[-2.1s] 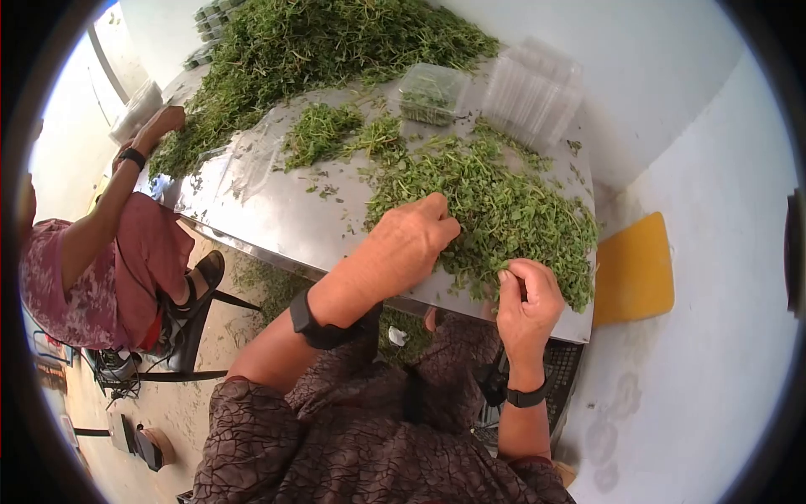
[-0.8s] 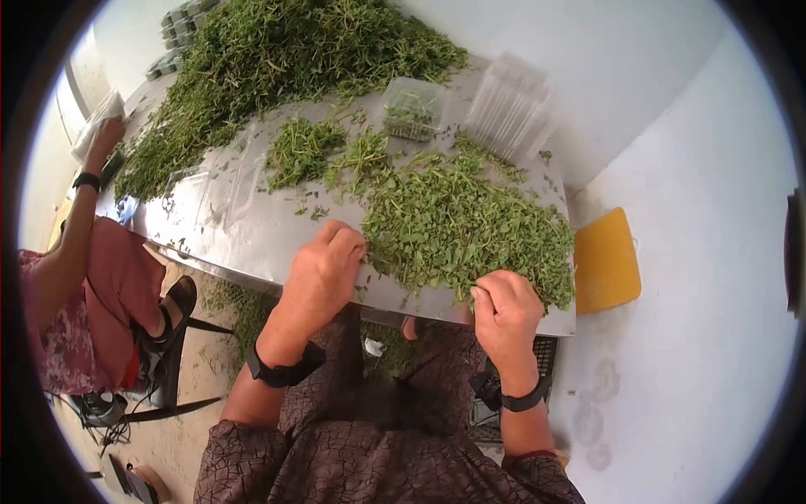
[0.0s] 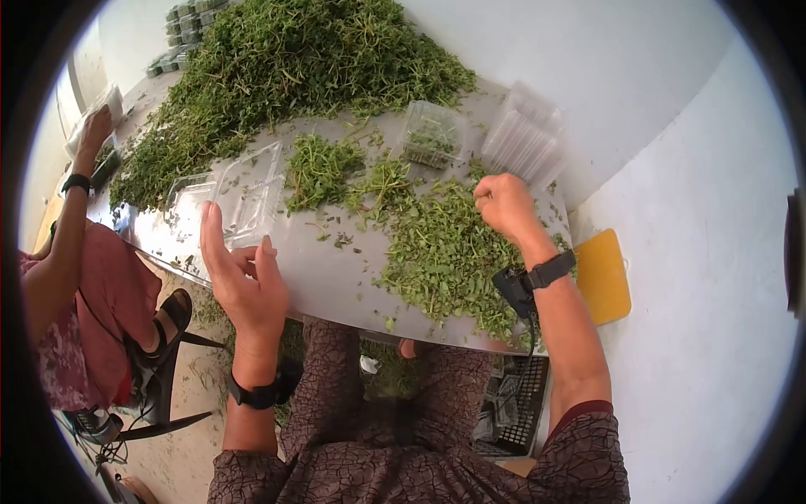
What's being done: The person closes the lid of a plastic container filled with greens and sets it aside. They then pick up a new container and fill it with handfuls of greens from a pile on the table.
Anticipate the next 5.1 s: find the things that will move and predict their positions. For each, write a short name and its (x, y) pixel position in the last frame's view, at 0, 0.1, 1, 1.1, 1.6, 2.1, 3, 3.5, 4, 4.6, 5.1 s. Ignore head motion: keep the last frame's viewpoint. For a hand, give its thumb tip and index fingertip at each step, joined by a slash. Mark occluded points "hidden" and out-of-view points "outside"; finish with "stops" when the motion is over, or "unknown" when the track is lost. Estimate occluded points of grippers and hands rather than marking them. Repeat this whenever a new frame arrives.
left hand: (258, 246)/(218, 209) (257, 244)/(234, 208) (285, 246)/(285, 219) stops
right hand: (479, 205)/(475, 198) (479, 190)/(476, 186) (433, 177)/(432, 173) (413, 147)/(409, 142) (421, 195)/(430, 176) (389, 160)/(382, 154) (453, 210)/(455, 203) (485, 228)/(485, 225) (491, 229)/(491, 227) (468, 241)/(472, 230) (465, 252)/(467, 229)

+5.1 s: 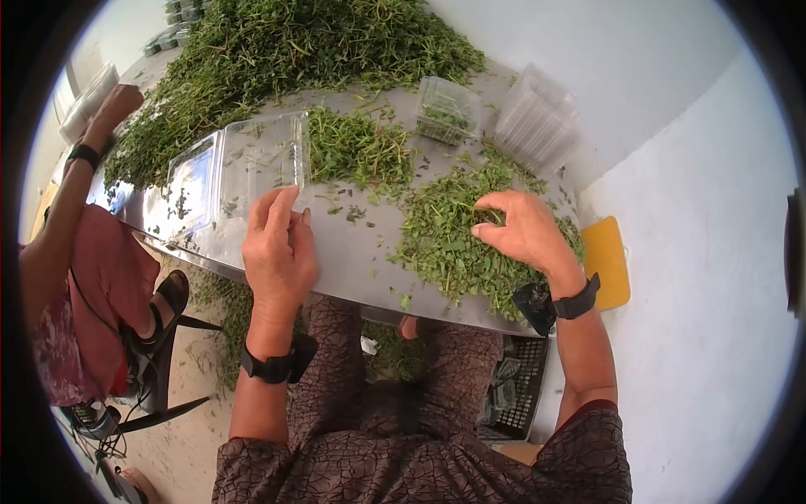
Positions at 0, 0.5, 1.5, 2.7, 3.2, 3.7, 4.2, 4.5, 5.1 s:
clear hinged plastic container: (238, 174) (235, 173) (235, 174) (252, 168) stops
right hand: (480, 230)/(482, 206) (484, 225)/(480, 212) (478, 205)/(474, 188) (455, 188)/(457, 179) (482, 208)/(482, 202) (489, 206)/(488, 201) (465, 165)/(465, 163) (439, 187)/(447, 165) (454, 187)/(453, 187)

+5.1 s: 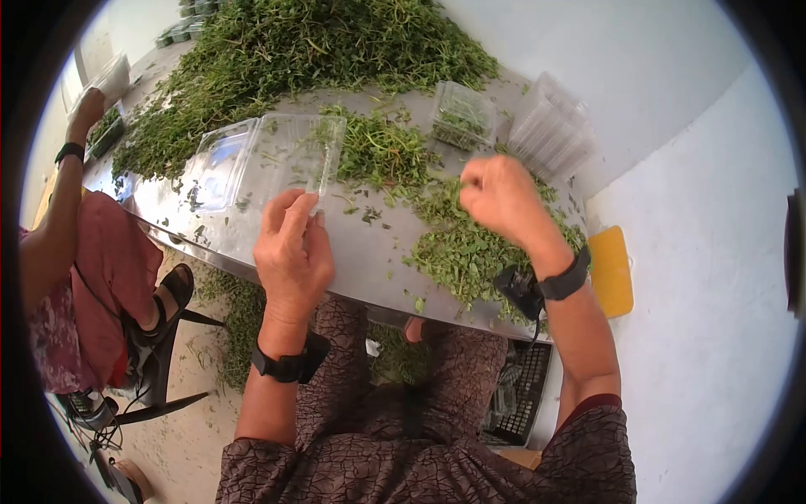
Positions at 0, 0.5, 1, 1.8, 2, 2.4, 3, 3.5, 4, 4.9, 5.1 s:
pile of loose leaf scraps: (479, 242) (479, 242) (495, 244) (460, 233) stops
right hand: (469, 192)/(468, 192) (578, 205)/(580, 186) (547, 263)/(554, 251) (540, 230)/(533, 215) (552, 219)/(554, 224) (579, 255)/(583, 274) (552, 269)/(566, 280) (561, 257)/(563, 264) (550, 252)/(561, 258) (543, 227)/(540, 212) (545, 224)/(543, 216)

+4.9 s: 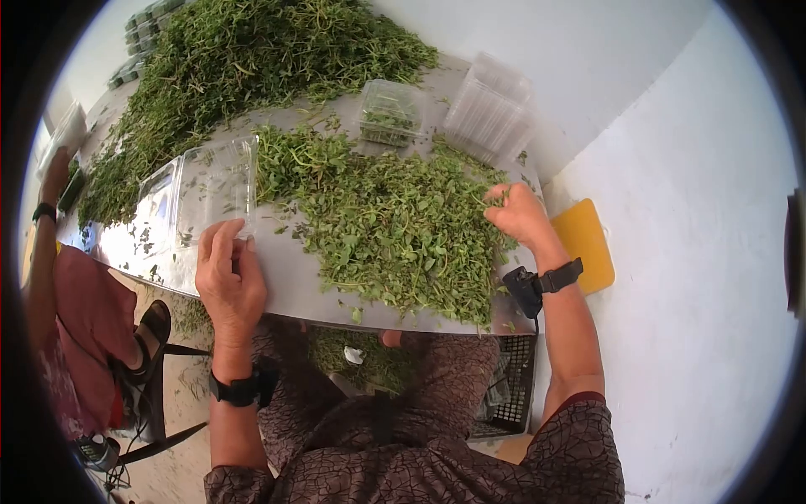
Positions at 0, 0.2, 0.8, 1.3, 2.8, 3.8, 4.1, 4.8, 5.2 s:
right hand: (493, 213)/(490, 198) (495, 210)/(494, 202) (379, 102)/(383, 76) (538, 212)/(538, 194) (485, 225)/(484, 195) (475, 220)/(471, 215) (487, 211)/(483, 207) (412, 157)/(420, 113) (508, 210)/(514, 197)

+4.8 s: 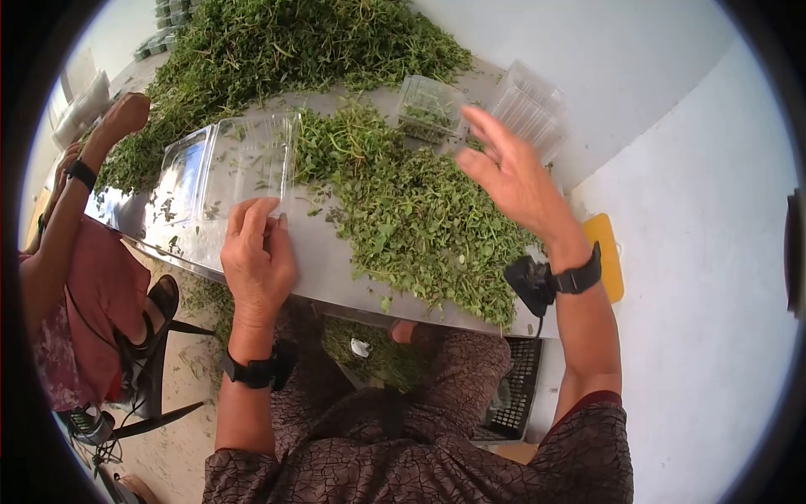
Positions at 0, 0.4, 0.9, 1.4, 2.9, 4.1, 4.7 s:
pile of loose leaf scraps: (435, 231) (435, 231) (393, 248) (385, 242) (389, 233) (339, 287) (354, 254)
right hand: (460, 153)/(466, 112) (535, 215)/(540, 203) (434, 289)/(445, 242) (480, 233)/(480, 203) (481, 167)/(482, 159) (372, 335)/(353, 290) (334, 239)/(337, 197)

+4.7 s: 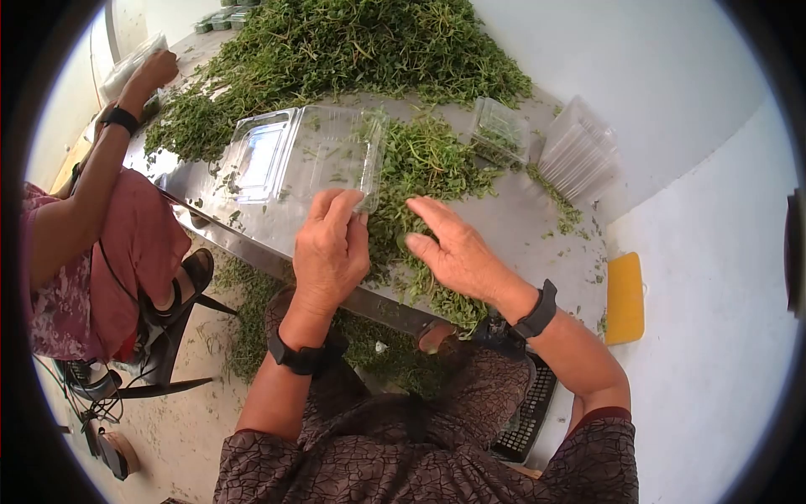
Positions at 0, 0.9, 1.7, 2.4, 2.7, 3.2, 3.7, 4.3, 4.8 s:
clear hinged plastic container: (305, 156) (323, 151) (296, 148) (292, 148) stops
pile of loose leaf scraps: (419, 258) (391, 278) (372, 250) (372, 250) (366, 250) (377, 354) stops
small pile of green sprigs: (428, 156) (428, 156) (428, 156) (428, 156) (428, 156) (428, 156) (428, 156) (427, 163) (515, 226)
left hand: (355, 218)/(359, 194) (361, 216)/(360, 195) (333, 200)/(345, 190) (322, 198)/(341, 191) (320, 198)/(340, 191) (315, 195)/(340, 190) (307, 195)/(332, 187) (310, 198)/(333, 193) (347, 214)/(338, 193)
right hand: (408, 241)/(412, 202) (412, 353)/(412, 305) (461, 279)/(479, 242) (391, 238)/(402, 199) (367, 240)/(374, 200) (389, 330)/(373, 310) (363, 328)/(344, 296) (370, 168)/(382, 136) (498, 245)/(504, 218)

